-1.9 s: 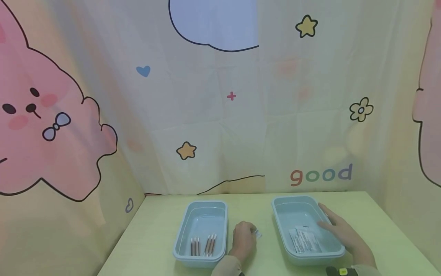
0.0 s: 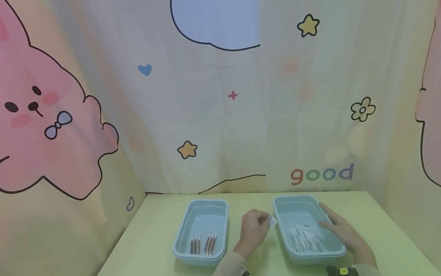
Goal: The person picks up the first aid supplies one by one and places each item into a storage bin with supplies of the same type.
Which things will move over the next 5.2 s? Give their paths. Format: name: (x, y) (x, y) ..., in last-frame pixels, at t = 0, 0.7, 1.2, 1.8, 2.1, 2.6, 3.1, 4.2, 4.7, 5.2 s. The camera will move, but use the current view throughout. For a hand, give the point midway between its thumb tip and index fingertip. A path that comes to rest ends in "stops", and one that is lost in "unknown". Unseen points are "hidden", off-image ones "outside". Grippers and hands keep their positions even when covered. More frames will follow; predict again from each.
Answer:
small white wipe packet: (272, 222) (276, 221) (278, 222) (281, 224) (283, 224) (285, 226) (288, 226) (290, 228) (292, 228) (294, 233)
left hand: (268, 213) (272, 212) (274, 213) (276, 213) (279, 214) (280, 215) (282, 217) (286, 218) stops

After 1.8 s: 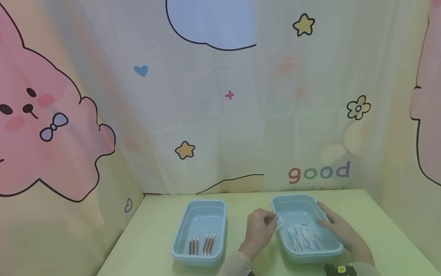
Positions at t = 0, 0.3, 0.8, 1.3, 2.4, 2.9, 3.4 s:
small white wipe packet: (279, 223) (281, 223) (283, 225) (286, 226) (288, 227) (290, 227) (292, 232)
left hand: (274, 212) (277, 213) (278, 214) (280, 216) (284, 217) stops

